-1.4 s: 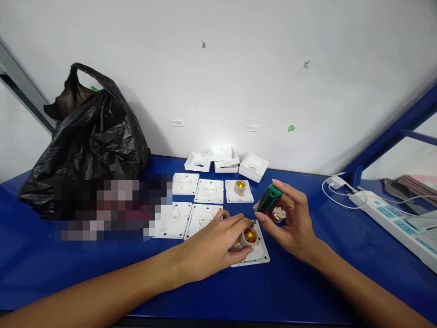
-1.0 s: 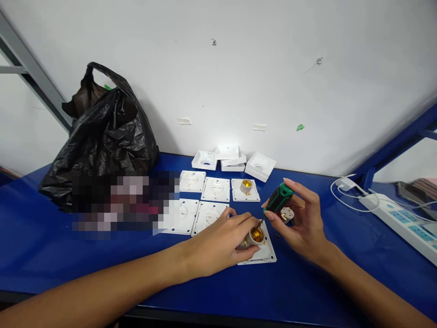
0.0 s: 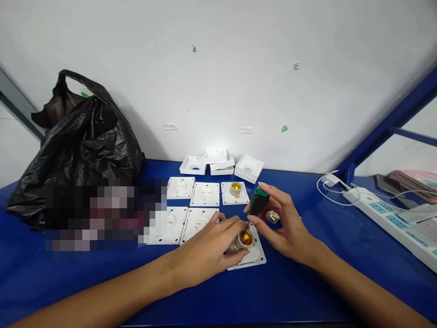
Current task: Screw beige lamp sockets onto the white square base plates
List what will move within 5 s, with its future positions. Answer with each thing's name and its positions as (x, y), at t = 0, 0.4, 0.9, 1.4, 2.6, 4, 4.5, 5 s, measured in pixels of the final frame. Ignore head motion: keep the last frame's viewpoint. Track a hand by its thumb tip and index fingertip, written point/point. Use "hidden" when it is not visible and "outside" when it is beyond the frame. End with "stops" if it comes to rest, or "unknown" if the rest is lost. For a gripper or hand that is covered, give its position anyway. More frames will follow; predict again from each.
green and black screwdriver: (257, 204) (260, 201) (262, 206) (266, 205) (263, 206) (276, 198) (289, 194) (296, 190)
beige lamp socket with brass insert: (244, 240) (245, 239) (245, 240) (245, 241) (245, 240) (245, 244) (244, 247) (245, 251)
white square base plate: (246, 249) (246, 247) (247, 249) (246, 249) (246, 248) (246, 253) (245, 256) (245, 262)
left hand: (247, 251)/(248, 237) (247, 252)/(246, 241) (249, 250)/(250, 236) (249, 252)/(251, 237) (248, 252)/(250, 236) (247, 260)/(251, 242) (248, 259)/(246, 246) (253, 267)/(240, 249)
right hand: (251, 222)/(258, 187) (251, 214)/(260, 181) (253, 220)/(266, 185) (249, 217)/(267, 183) (250, 218)/(271, 191) (265, 197)/(278, 182) (275, 192)/(300, 178) (287, 187)/(310, 174)

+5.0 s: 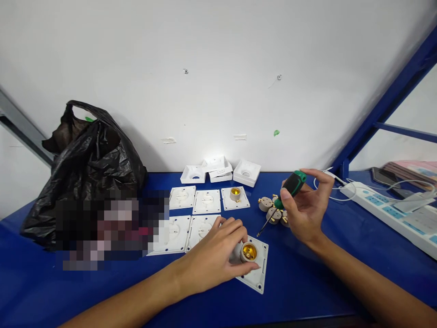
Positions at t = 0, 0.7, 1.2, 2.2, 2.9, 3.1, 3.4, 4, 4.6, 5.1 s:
green and black screwdriver: (288, 190) (275, 211) (270, 216) (265, 216) (261, 217) (258, 211) (258, 208) (259, 212) (261, 215) (261, 219)
left hand: (257, 268)/(243, 251) (262, 275)/(244, 249) (258, 267)/(247, 252) (262, 270)/(253, 248) (261, 269)/(252, 248) (262, 268)/(247, 253) (262, 266)/(246, 252) (261, 265)/(249, 251) stops
right hand: (280, 188)/(299, 174) (262, 216)/(286, 194) (260, 223)/(287, 200) (257, 225)/(277, 201) (254, 229)/(266, 201) (254, 220)/(261, 193) (253, 219)/(259, 190) (253, 222)/(257, 195) (255, 225)/(257, 199) (254, 229)/(257, 198)

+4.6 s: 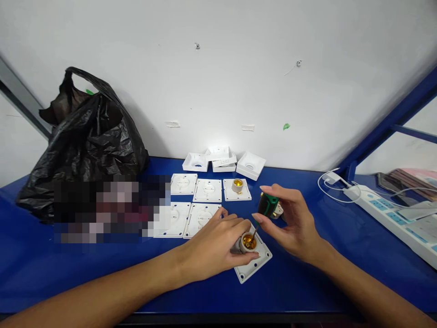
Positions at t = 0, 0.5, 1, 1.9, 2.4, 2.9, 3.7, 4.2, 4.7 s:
green and black screwdriver: (266, 207) (267, 211) (262, 207) (273, 213) (273, 213) (270, 209) (267, 210) (261, 208) (271, 211)
right hand: (257, 217)/(265, 189) (257, 221)/(265, 189) (258, 213)/(258, 185) (258, 221)/(266, 196) (263, 220)/(266, 192) (263, 214)/(267, 185) (266, 213)/(259, 185) (259, 213)/(255, 186) (263, 218)/(273, 193)

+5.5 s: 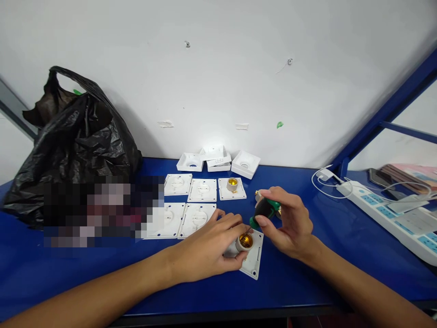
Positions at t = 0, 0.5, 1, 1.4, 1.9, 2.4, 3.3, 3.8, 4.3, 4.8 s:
green and black screwdriver: (262, 212) (258, 213) (260, 211) (260, 212) (258, 213) (258, 215) (256, 216) (251, 218) (258, 214) (250, 217)
right hand: (255, 220)/(265, 194) (259, 225)/(259, 195) (263, 222)/(262, 195) (262, 222)/(262, 195) (261, 225)/(260, 196) (247, 229)/(257, 200) (247, 226)/(254, 198) (252, 234)/(247, 202) (250, 223)/(265, 195) (251, 232)/(251, 201)

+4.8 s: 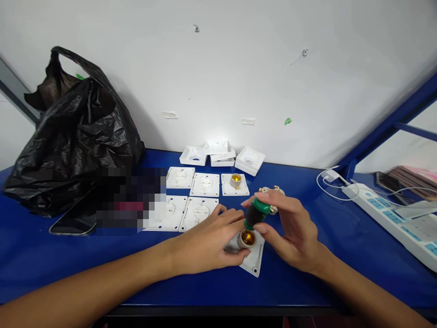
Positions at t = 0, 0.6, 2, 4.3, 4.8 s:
green and black screwdriver: (255, 214) (257, 212) (260, 211) (269, 210) (266, 210)
right hand: (255, 229)/(259, 197) (259, 227)/(266, 202) (262, 223)/(273, 198) (267, 218)/(280, 200) (267, 217)/(278, 200)

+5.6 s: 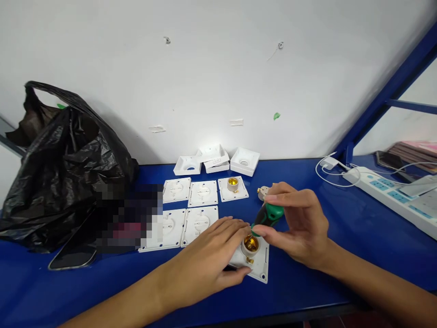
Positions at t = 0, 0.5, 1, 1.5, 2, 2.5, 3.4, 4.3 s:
green and black screwdriver: (267, 217) (256, 219) (250, 220) (257, 223) (255, 223) (257, 228) (264, 218) (250, 216)
left hand: (250, 272)/(260, 239) (253, 282)/(257, 245) (255, 281)/(260, 238) (253, 281)/(256, 242) (255, 282)/(257, 243) (254, 282)/(258, 243) (257, 289)/(255, 238) (256, 289)/(252, 243)
right hand: (256, 229)/(266, 200) (253, 231)/(260, 204) (251, 237)/(251, 208) (248, 237)/(260, 210) (249, 238)/(257, 212) (253, 242)/(267, 220) (255, 230)/(270, 205) (250, 228)/(249, 199)

